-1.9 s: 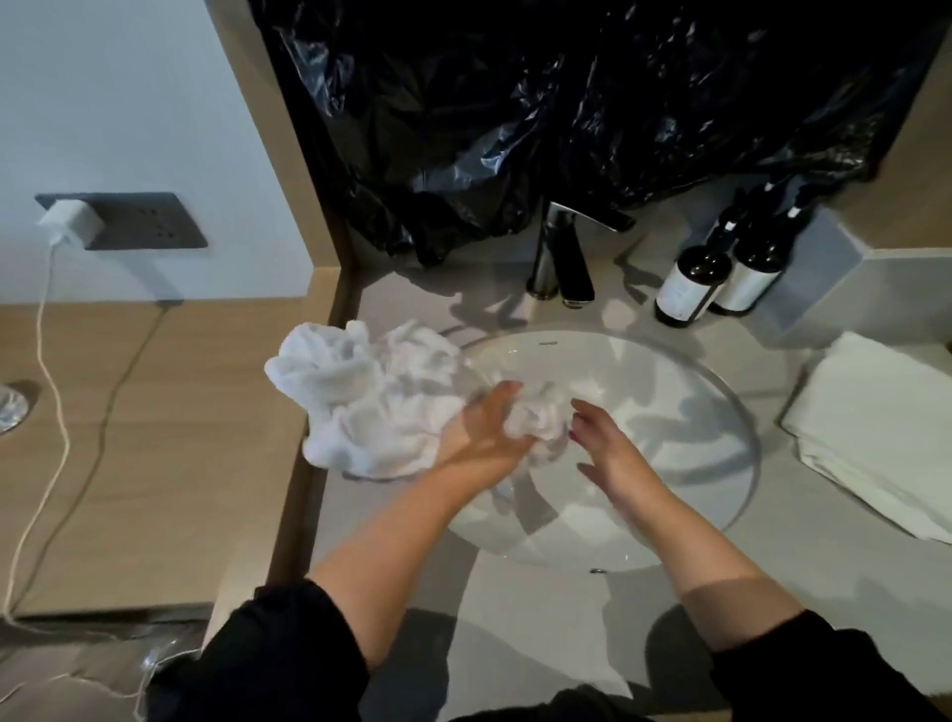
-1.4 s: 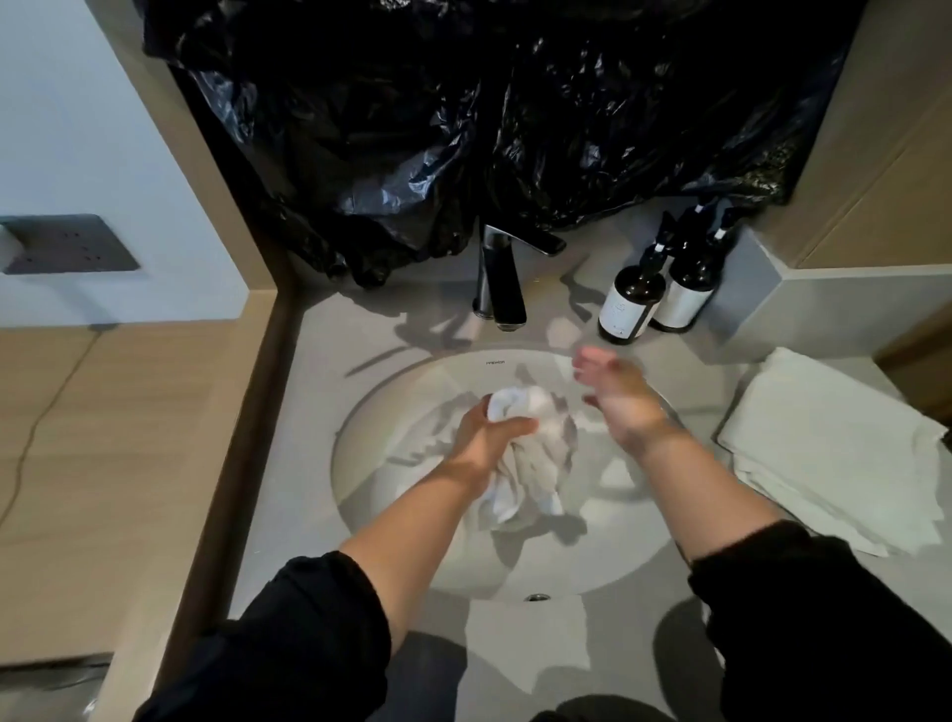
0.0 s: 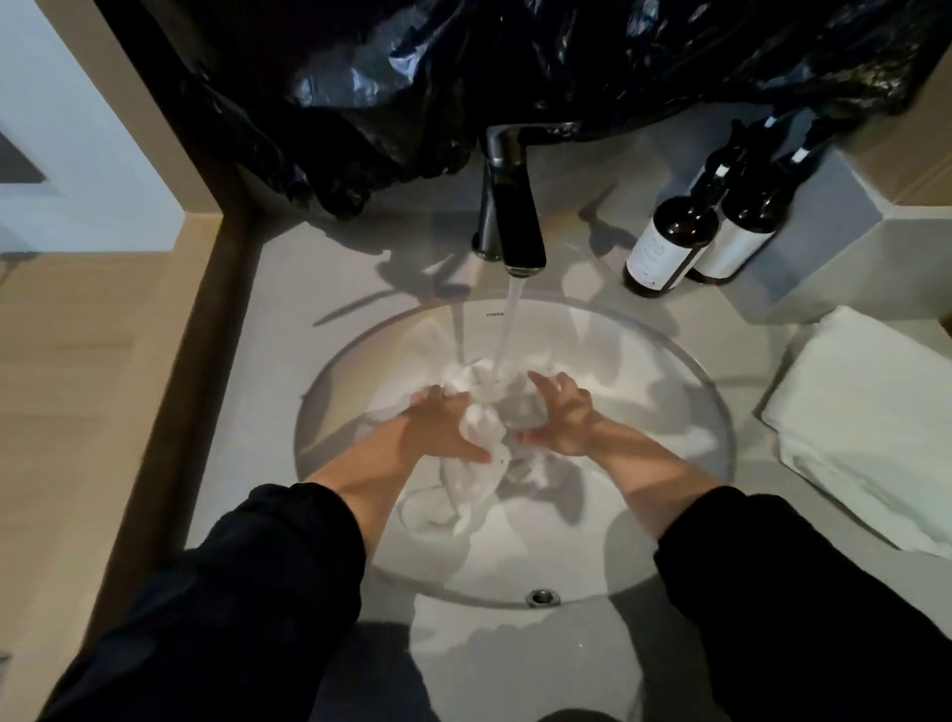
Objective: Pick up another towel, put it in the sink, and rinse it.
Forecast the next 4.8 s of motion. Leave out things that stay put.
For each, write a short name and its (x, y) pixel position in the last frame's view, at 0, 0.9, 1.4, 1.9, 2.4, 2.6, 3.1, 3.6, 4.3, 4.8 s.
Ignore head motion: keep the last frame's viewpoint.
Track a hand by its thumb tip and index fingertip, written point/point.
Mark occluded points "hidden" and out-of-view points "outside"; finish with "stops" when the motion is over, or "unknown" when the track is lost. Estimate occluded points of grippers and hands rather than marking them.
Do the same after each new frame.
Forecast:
white towel: (483, 444) (493, 425) (512, 428) (496, 438) (501, 416) (503, 424) (511, 442) (477, 438) (516, 432) (511, 442)
left hand: (490, 455)/(466, 389) (494, 446)/(460, 390) (458, 400)/(479, 380) (478, 467)/(447, 400) (448, 394)/(424, 388) (463, 392)/(444, 344) (471, 432)/(476, 386) (472, 443)/(446, 378) (435, 373)/(441, 359) (499, 467)/(483, 383)
right hand: (513, 432)/(534, 370) (497, 442)/(516, 368) (537, 370)/(526, 376) (519, 484)/(518, 408) (544, 398)/(532, 373) (538, 410)/(553, 365) (556, 404)/(546, 400) (490, 420)/(497, 385) (569, 387)/(569, 365) (522, 426)/(522, 413)

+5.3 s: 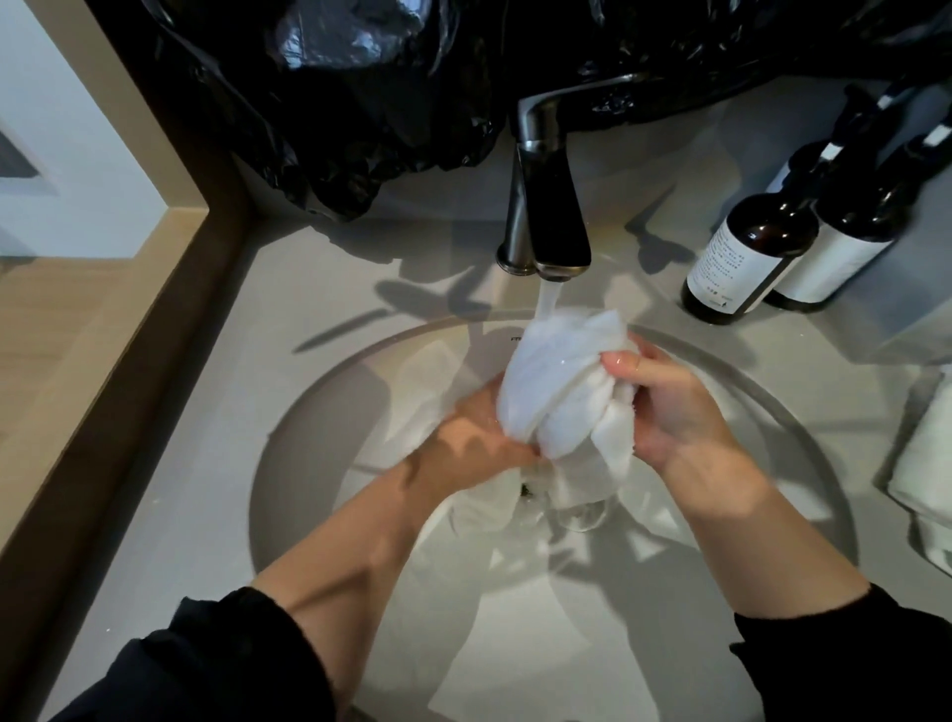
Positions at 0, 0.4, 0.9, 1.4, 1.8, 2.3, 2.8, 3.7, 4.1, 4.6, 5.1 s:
white towel: (565, 402) (531, 452) (512, 460) (516, 461) (508, 466) (519, 472) (526, 479) (655, 325) (535, 479) (498, 483) (509, 474)
left hand: (562, 456)/(541, 384) (490, 475)/(483, 386) (485, 477)/(489, 428) (482, 448)/(489, 427) (490, 441)/(481, 434) (486, 484)/(479, 416) (483, 442)/(482, 427) (607, 479)/(583, 419) (480, 461)/(470, 409) (498, 494)/(480, 431) (496, 493)/(482, 407)
right hand: (591, 367)/(590, 339) (561, 444)/(574, 393) (533, 488)/(524, 404) (539, 434)/(563, 407) (518, 439)/(534, 417) (543, 461)/(541, 395) (515, 485)/(530, 463) (781, 105)/(683, 141) (627, 406)/(641, 433) (512, 466)/(531, 431) (535, 422)/(557, 379)

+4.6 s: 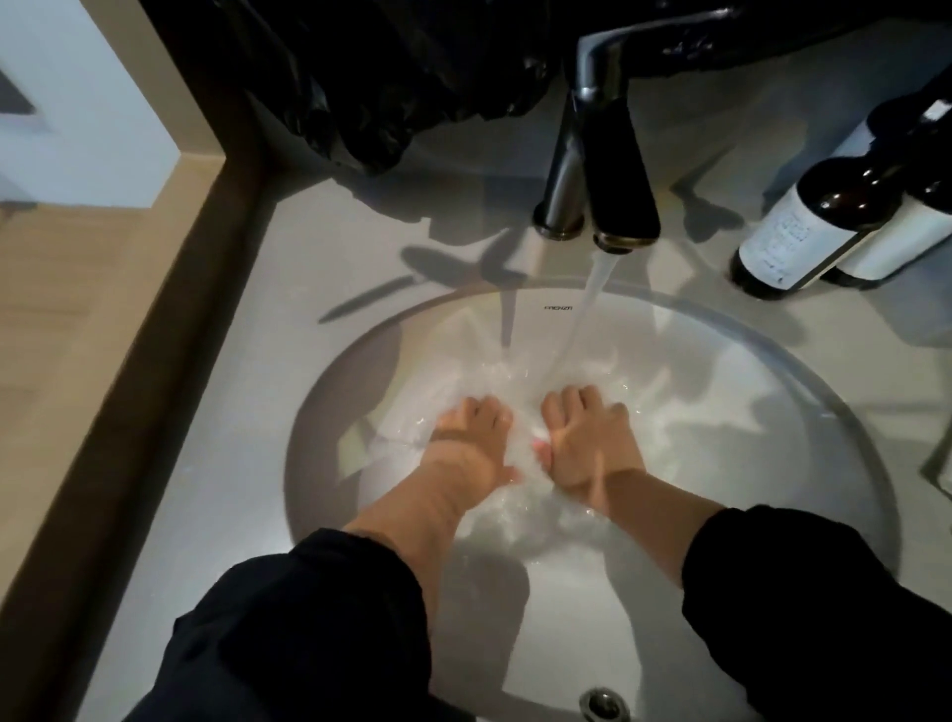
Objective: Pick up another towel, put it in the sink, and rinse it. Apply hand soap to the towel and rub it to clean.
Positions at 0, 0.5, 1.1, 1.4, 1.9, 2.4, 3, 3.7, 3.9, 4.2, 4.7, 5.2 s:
white towel: (524, 454) (538, 447) (529, 438) (538, 462) (543, 443) (546, 448) (552, 457) (490, 438) stops
chrome faucet lever: (652, 25) (652, 25) (652, 25) (652, 25) (652, 25) (652, 25) (658, 70) (668, 65) stops
brown pump soap bottle with white label: (814, 225) (814, 225) (814, 225) (814, 225) (814, 225) (814, 225) (814, 225) (772, 238) (698, 346) (595, 469) (591, 516) (571, 507)
left hand: (522, 463)/(504, 400) (520, 464)/(508, 377) (503, 441)/(482, 395) (523, 469)/(513, 395) (537, 418)/(519, 388) (479, 429)/(484, 389) (481, 443)/(486, 400) (526, 458)/(521, 386) (580, 476)/(558, 381) (627, 564)/(605, 500) (605, 591)/(589, 554) (582, 580)/(552, 527)
right hand: (536, 436)/(556, 401) (566, 396)/(589, 351) (550, 409)/(571, 398) (555, 453)/(589, 394) (573, 417)/(567, 397) (761, 176)/(743, 85) (739, 235)/(738, 243) (768, 201)/(841, 178) (691, 324)/(742, 303) (577, 477)/(697, 339) (604, 527)/(637, 383) (582, 520)/(617, 379)

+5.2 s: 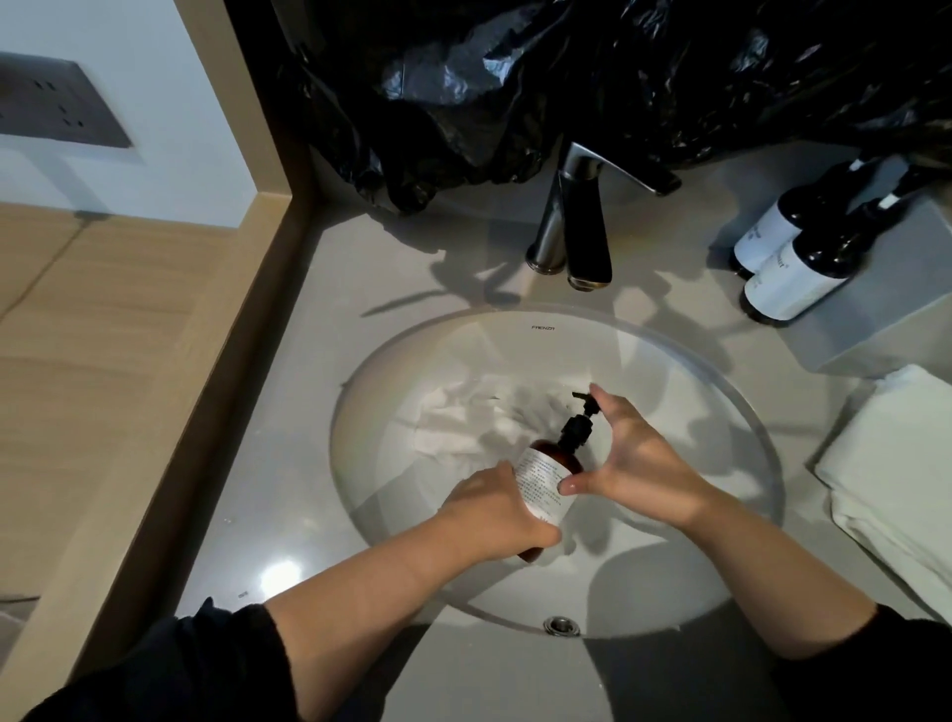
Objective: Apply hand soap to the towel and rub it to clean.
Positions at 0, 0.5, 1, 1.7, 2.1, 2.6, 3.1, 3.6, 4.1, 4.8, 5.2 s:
white towel: (483, 424) (483, 424) (483, 424) (530, 440) (532, 442) (545, 418) (529, 457) (547, 479) (538, 474) (529, 466) (523, 470)
brown pump soap bottle with white label: (546, 485) (507, 483) (592, 420) (739, 283) stops
left hand: (551, 535)/(530, 497) (515, 532)/(493, 504) (619, 480)/(585, 411) (488, 432)/(478, 380) (519, 458)/(497, 392) (529, 370)/(552, 390) (535, 398)/(545, 406) (553, 422)/(547, 418) (510, 399)/(502, 415) (494, 385)/(532, 424) (494, 388)/(505, 413)
right hand: (552, 488)/(586, 384) (515, 485)/(524, 394) (618, 380)/(618, 382) (769, 251)/(799, 239) (585, 400)/(585, 408) (562, 382)/(577, 391) (557, 387)/(567, 404) (582, 378)/(554, 426) (606, 385)/(593, 425) (529, 482)/(520, 465) (549, 413)/(550, 431)

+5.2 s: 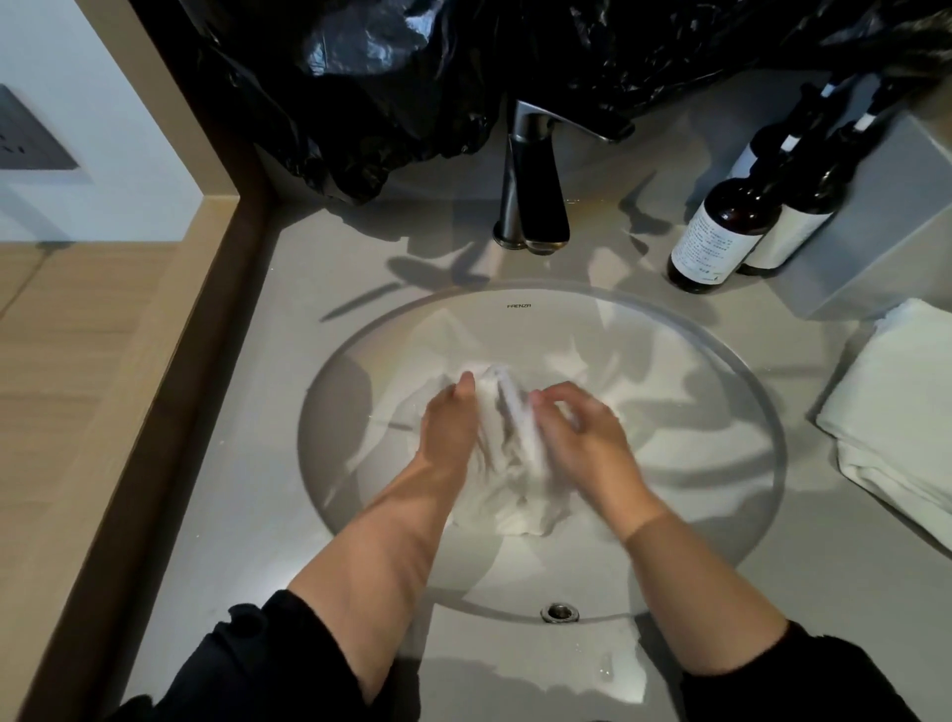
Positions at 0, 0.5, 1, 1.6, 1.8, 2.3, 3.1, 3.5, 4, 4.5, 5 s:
white towel: (506, 454) (514, 468) (523, 456) (545, 501) (527, 508) (523, 513) (510, 465) (514, 471) (511, 418) (516, 429) (509, 427)
left hand: (472, 373)/(486, 398) (503, 401)/(519, 414) (488, 376)/(502, 395) (540, 453)/(523, 447) (525, 463)/(501, 470) (524, 463)/(494, 483) (449, 390)/(438, 381) (516, 450)/(497, 421) (492, 345)/(506, 357) unknown
right hand: (528, 391)/(532, 410) (538, 360)/(551, 412) (555, 372)/(544, 413) (562, 401)/(558, 412) (544, 410)/(524, 404) (514, 432)/(523, 432) (560, 418)/(568, 398) (525, 438)/(529, 421) (531, 344)/(534, 359) (557, 332)/(563, 370) (533, 334)/(540, 366)

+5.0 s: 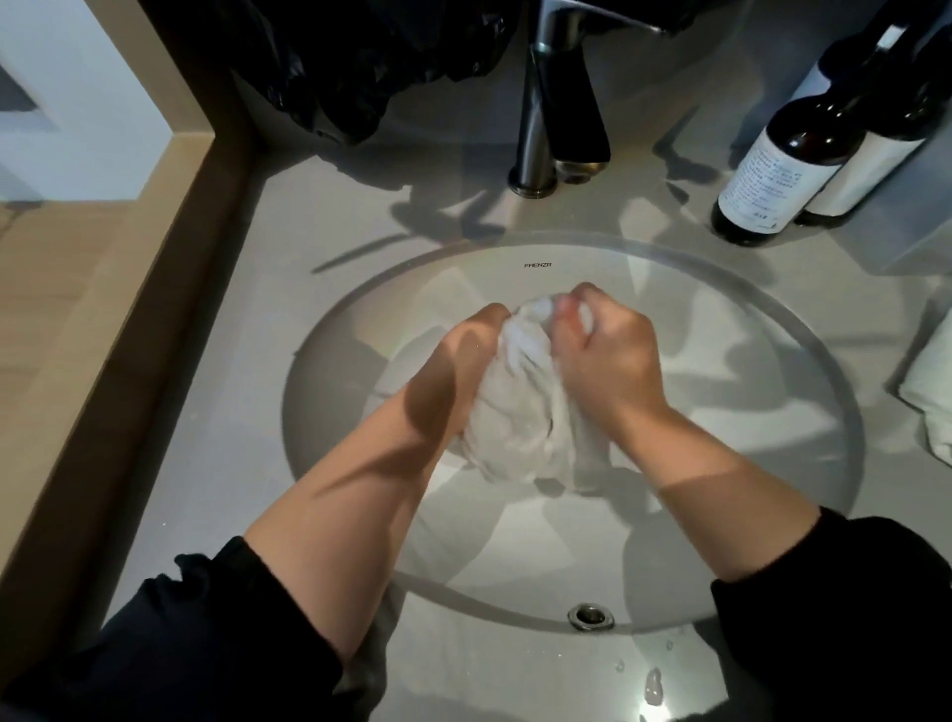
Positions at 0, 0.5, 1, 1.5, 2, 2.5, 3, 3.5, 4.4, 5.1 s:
white towel: (528, 402) (531, 431) (569, 416) (563, 380) (558, 374) (550, 378) (547, 417) (593, 355) (558, 409) (585, 355)
left hand: (515, 321)/(530, 344) (485, 472)/(496, 372) (532, 394)/(530, 381) (519, 356)/(532, 318) (530, 293)/(549, 311) (540, 308)/(558, 323) (539, 459)/(521, 390) (522, 289)/(563, 314) (488, 339)/(474, 333) (577, 400)/(552, 344)
right hand: (558, 292)/(565, 330) (542, 423)/(557, 372) (600, 442)/(600, 394) (609, 352)/(584, 316) (591, 274)/(601, 326) (577, 278)/(582, 321) (567, 440)/(579, 374) (592, 281)/(608, 260) (570, 307)/(549, 307) (614, 348)/(577, 322)

